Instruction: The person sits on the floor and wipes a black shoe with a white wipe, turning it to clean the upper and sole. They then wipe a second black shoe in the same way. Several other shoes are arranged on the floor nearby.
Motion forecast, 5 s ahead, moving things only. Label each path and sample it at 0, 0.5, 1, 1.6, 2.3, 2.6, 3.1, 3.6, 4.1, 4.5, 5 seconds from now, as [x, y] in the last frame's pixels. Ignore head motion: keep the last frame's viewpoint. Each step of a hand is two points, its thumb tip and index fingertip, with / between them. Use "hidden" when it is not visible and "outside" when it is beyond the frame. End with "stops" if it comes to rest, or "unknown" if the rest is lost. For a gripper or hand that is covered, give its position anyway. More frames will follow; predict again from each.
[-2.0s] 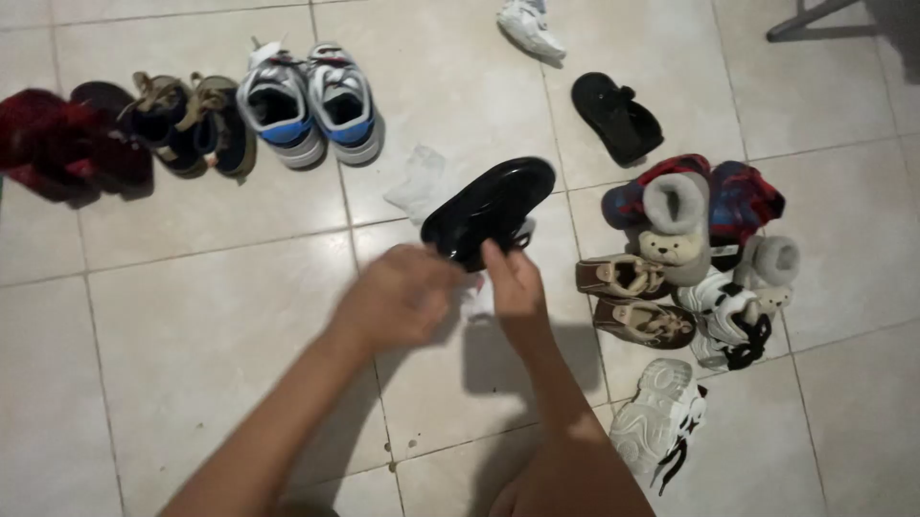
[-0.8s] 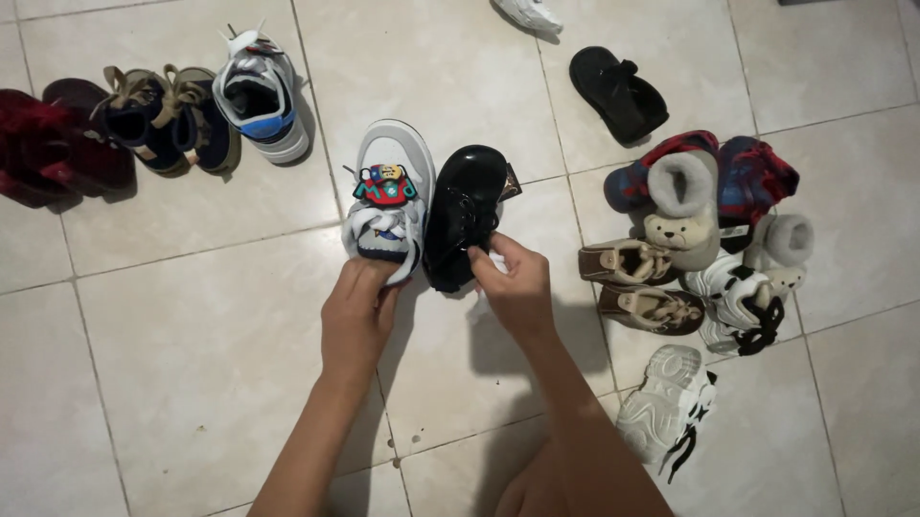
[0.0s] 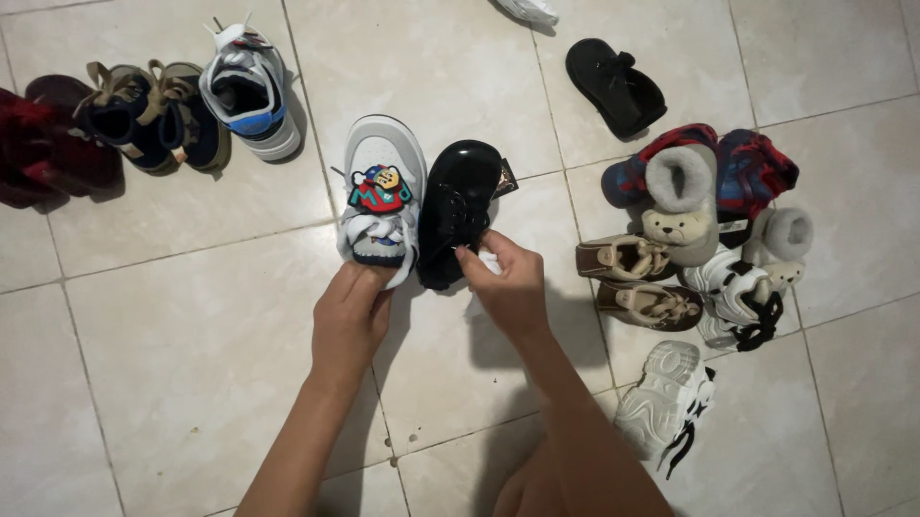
glossy black lace-up shoe: [459, 211] [430, 237] [413, 247] [410, 250] [409, 244] [409, 244] [409, 243] [409, 249] [410, 250] [394, 242] [390, 252]
white and blue sneaker with colorful charm: [382, 198] [361, 228] [346, 247] [345, 248] [340, 250] [347, 254] [346, 250] [345, 253] [345, 257] [330, 260] [332, 269]
crumpled white wipe: [489, 263] [465, 273] [453, 314] [447, 325] [448, 321] [453, 319] [448, 316] [448, 314] [447, 306] [434, 293] [435, 296]
small black square tag: [503, 178] [485, 174] stops
left hand: [390, 289]/[393, 266] [378, 301]/[373, 278] [352, 313]/[360, 284] [351, 320]/[361, 294] [352, 323]/[360, 283] [314, 290]/[296, 267] [342, 275]/[332, 259] [350, 299]/[333, 265] [359, 310]/[336, 266] [349, 322]/[314, 276] [350, 327]/[318, 286]
right hand: [461, 249]/[457, 235] [438, 260]/[439, 268] [423, 267]/[436, 290] [422, 285]/[423, 280] [422, 280]/[425, 257] [423, 273]/[423, 265] [427, 277]/[418, 271] [432, 289]/[419, 264] [429, 292]/[419, 255] [414, 290]/[405, 254] [417, 296]/[403, 251]

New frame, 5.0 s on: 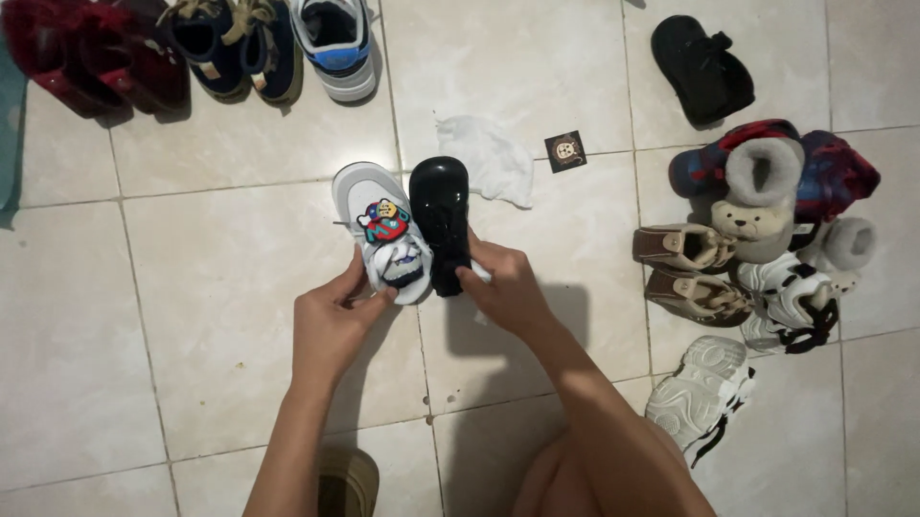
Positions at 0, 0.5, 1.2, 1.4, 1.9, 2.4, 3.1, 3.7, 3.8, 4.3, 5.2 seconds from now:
glossy black lace-up shoe: [440, 223] [441, 237] [503, 223] [505, 228] [503, 238] [509, 243] [477, 230] [462, 235] [458, 236] [471, 226] [471, 226]
white and blue sneaker with colorful charm: [382, 233] [380, 235] [367, 232] [367, 232] [367, 232] [367, 232] [367, 232] [380, 226] [375, 226] [395, 220] [408, 242]
crumpled white wipe: [480, 273] [477, 276] [483, 333] [471, 326] [470, 346] [468, 346] [523, 278] [503, 253] [495, 256] [481, 265] [473, 313]
left hand: [392, 293]/[362, 248] [367, 278]/[361, 243] [465, 290]/[450, 230] [530, 315]/[469, 242] [519, 309]/[455, 260] [516, 311]/[461, 261] [437, 295]/[411, 268] [429, 269]/[354, 232] [418, 266]/[354, 208] [377, 271]/[339, 207] [371, 251]/[411, 235]
right hand: [462, 270]/[453, 223] [452, 273]/[454, 252] [493, 259]/[470, 257] [500, 250]/[479, 249] [493, 257]/[479, 251] [494, 256]/[478, 237] [513, 238]/[509, 240] [475, 243]/[488, 253] [469, 245]/[481, 256] [454, 270]/[458, 220] [406, 356]/[460, 245]

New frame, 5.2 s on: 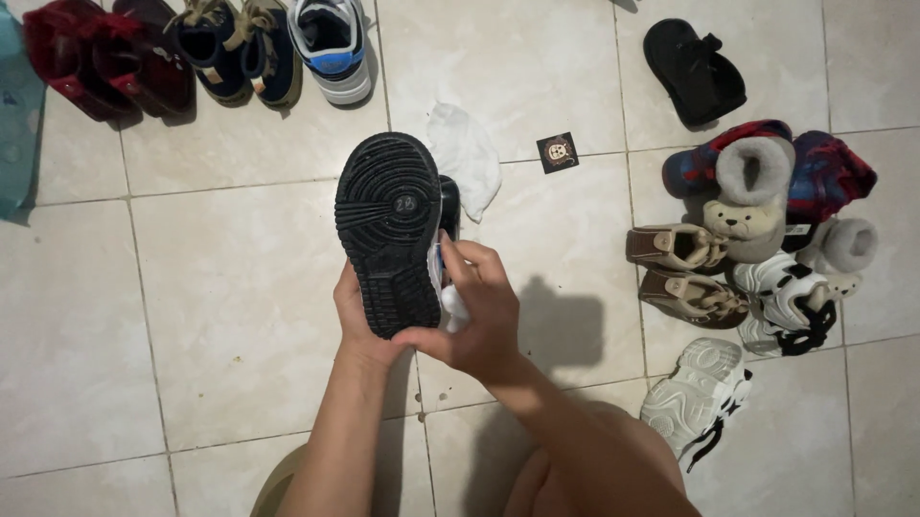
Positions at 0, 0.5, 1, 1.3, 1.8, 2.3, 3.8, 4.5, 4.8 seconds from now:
glossy black lace-up shoe: [450, 213] [450, 213] [446, 224] [444, 229] [440, 237] [444, 237] [447, 232] [473, 200] [486, 193]
white and blue sneaker with colorful charm: [390, 234] [394, 237] [416, 237] [417, 237] [331, 209] [375, 238] [388, 234] [394, 134] [424, 39]
crumpled white wipe: [454, 306] [456, 310] [457, 307] [454, 304] [483, 263] [473, 319] [472, 315] [513, 248] [511, 283]
left hand: [359, 246]/[399, 230] [364, 244]/[405, 227] [352, 229]/[384, 226] [353, 228]/[389, 208] [359, 267]/[313, 213] [397, 294]/[356, 233] [392, 271]/[364, 232] [364, 175]/[358, 149] [399, 72]/[391, 81]
right hand: [387, 348]/[441, 238] [388, 347]/[444, 242] [399, 333]/[437, 244] [398, 331]/[433, 248] [454, 252]/[470, 210] [450, 267]/[476, 251] [456, 266]/[476, 240] [498, 232]/[493, 225] [510, 221]/[503, 216]

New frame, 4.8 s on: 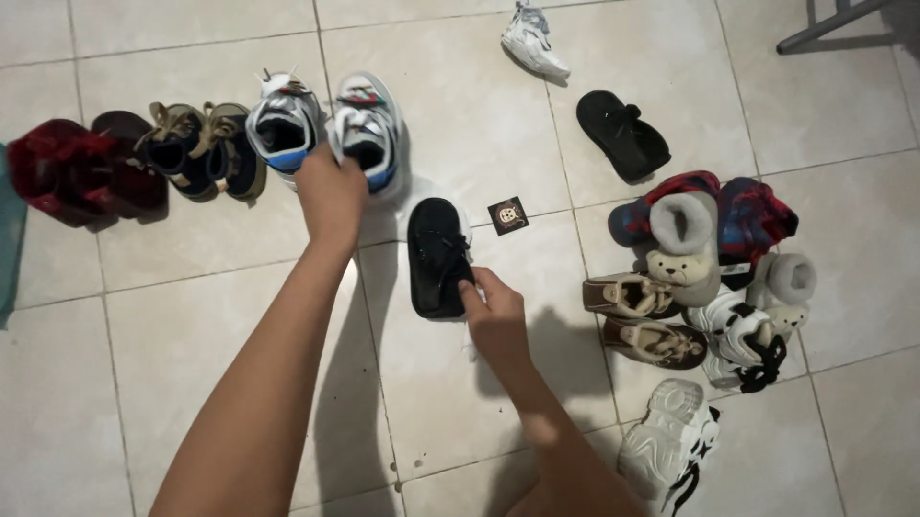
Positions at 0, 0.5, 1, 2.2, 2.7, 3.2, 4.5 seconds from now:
glossy black lace-up shoe: [438, 257] [441, 237] [325, 291] [351, 317] [349, 315] [341, 333] [329, 328]
white and blue sneaker with colorful charm: [365, 134] [373, 129] [280, 139] stops
crumpled white wipe: [473, 337] [465, 326] hidden [354, 327] [345, 353] [358, 309] [361, 313]
left hand: [351, 158]/[346, 165] [368, 163]/[329, 110] [326, 337]/[276, 264] [311, 330]/[325, 330] [310, 331]/[318, 329] [307, 336]/[316, 337] [288, 352]/[300, 299]
right hand: [465, 280]/[460, 274] [460, 271]/[460, 254] [358, 328]/[363, 303] [358, 342]/[356, 339] [341, 368]/[340, 377] [373, 338]/[368, 328] [373, 321]/[367, 304]

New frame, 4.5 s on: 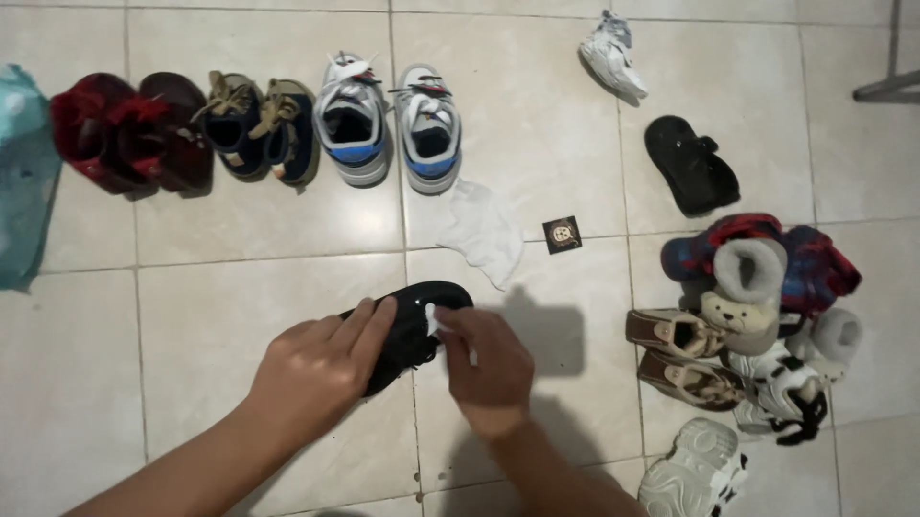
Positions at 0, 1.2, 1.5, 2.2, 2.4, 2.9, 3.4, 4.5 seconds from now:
glossy black lace-up shoe: [405, 330] [387, 407] [434, 446] [430, 357] [461, 421] [461, 338] [436, 289] [383, 314]
crumpled white wipe: [434, 319] [397, 390] [382, 360] [464, 353] [482, 336] [513, 309] [544, 288] [392, 354]
left hand: [361, 350]/[381, 299] [346, 376]/[342, 378] [402, 394]/[380, 415] [453, 406]/[443, 407] [459, 355]/[460, 360] [476, 362]/[463, 320] [410, 331]/[423, 335] [382, 387]/[380, 375]
right hand: [444, 328]/[444, 310] [423, 386]/[407, 386] [407, 376]/[397, 368] [447, 391]/[407, 301] [446, 341]/[433, 308] [506, 290]/[492, 281] [533, 268]/[511, 283] [402, 356]/[403, 346]

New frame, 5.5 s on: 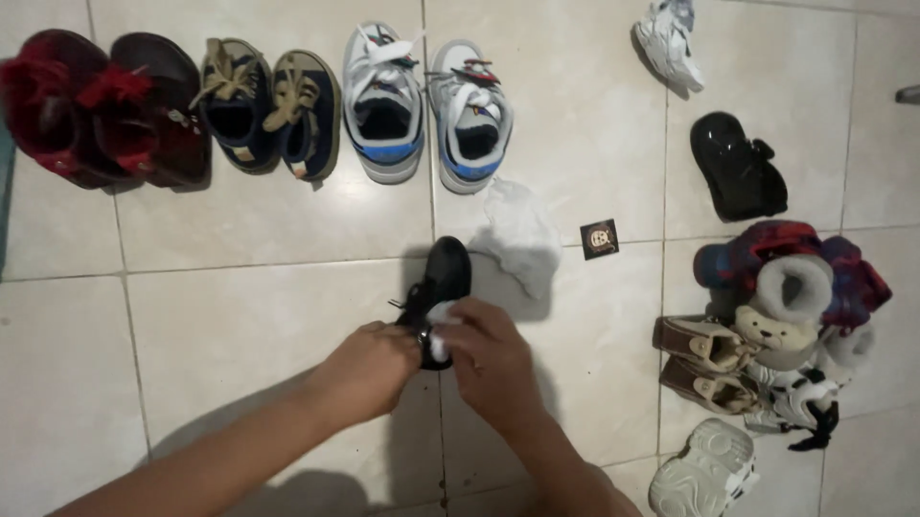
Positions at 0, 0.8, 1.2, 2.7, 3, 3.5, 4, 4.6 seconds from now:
glossy black lace-up shoe: [436, 294] [448, 292] [435, 296] [427, 313] [419, 316] [424, 314] [411, 326] [410, 324]
crumpled white wipe: [441, 327] [433, 316] [429, 311] [464, 303] [452, 305] [454, 309] [457, 306] [446, 314]
left hand: [385, 379]/[397, 375] [399, 343]/[417, 317] [404, 355]/[419, 328] [398, 365]/[402, 356] [393, 370]/[396, 362] [394, 369]/[396, 361] [389, 384]/[398, 367] [383, 387]/[389, 371]
right hand: [453, 340]/[443, 329] [426, 363]/[421, 356] [423, 349]/[417, 336] [478, 319]/[472, 309] [474, 313]/[471, 306] [467, 313]/[470, 310] [461, 325]/[464, 323] [458, 324]/[457, 320]

